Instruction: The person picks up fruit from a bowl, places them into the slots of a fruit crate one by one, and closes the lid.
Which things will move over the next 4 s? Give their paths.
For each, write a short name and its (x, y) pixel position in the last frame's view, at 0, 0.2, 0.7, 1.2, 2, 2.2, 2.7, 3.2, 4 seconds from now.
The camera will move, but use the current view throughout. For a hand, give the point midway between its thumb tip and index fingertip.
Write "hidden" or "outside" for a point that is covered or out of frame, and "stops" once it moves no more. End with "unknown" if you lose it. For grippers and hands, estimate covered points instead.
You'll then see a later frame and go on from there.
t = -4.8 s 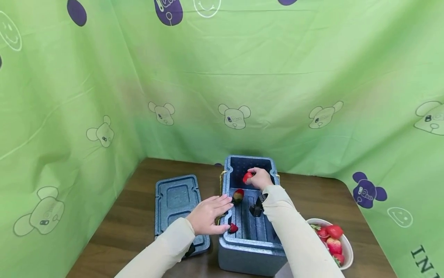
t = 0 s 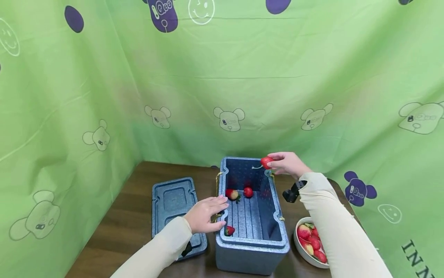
red cherry with stem: (267, 162) (258, 162) (246, 162) (244, 167) (241, 181) (239, 183) (240, 184) (255, 204) (255, 204)
right hand: (280, 160) (270, 160) (258, 161) (255, 166) (252, 180) (250, 182) (252, 184) (256, 177) (320, 190)

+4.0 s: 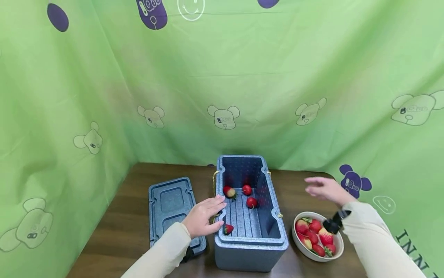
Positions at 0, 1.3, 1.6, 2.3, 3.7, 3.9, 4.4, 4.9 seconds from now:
large red and yellow strawberry: (325, 236) hidden hidden (322, 223) (289, 176) (284, 173) (260, 166) (241, 169)

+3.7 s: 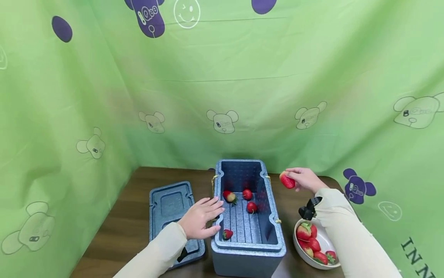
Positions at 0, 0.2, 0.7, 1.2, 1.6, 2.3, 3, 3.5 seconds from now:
large red and yellow strawberry: (287, 180) (283, 177) (258, 170) (237, 173) (234, 180) (233, 190) (228, 191) (234, 227)
right hand: (297, 172) (292, 170) (268, 164) (248, 166) (245, 174) (244, 185) (243, 184) (260, 173)

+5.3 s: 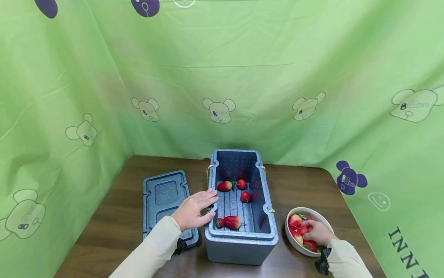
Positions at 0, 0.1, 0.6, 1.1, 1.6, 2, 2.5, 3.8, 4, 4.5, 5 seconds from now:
red cherry with stem: hidden hidden (303, 227) (302, 214) (294, 193) (285, 178) (259, 160) (230, 164) (226, 169) (229, 174) (221, 204)

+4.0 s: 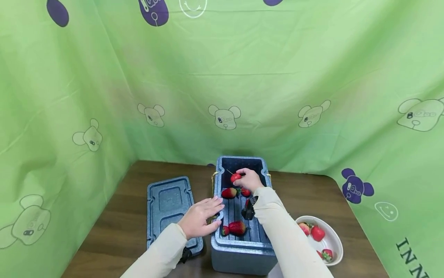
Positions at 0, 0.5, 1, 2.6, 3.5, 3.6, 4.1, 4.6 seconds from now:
red cherry with stem: (236, 178) (238, 183) (231, 215) stops
large red and yellow strawberry: (302, 245) (302, 245) (302, 245) (302, 245) (302, 239) (303, 239) (308, 217) (310, 194)
right hand: (247, 178) (246, 182) (246, 181) (319, 241) (311, 241) (312, 239) (319, 215) (321, 192)

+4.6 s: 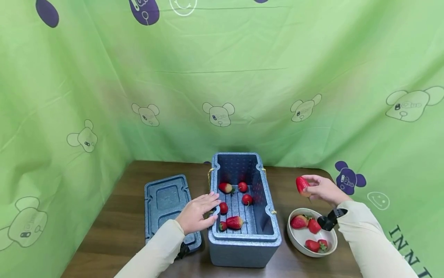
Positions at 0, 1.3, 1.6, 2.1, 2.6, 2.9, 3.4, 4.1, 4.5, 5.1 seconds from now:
large red and yellow strawberry: (303, 186) (270, 164) (256, 158) (236, 160) (230, 165) (230, 172) (226, 182) (224, 178) (224, 197) (224, 197)
right hand: (314, 184) (278, 162) (265, 157) (246, 158) (239, 165) (239, 172) (238, 181) (238, 181) (239, 179) (271, 171)

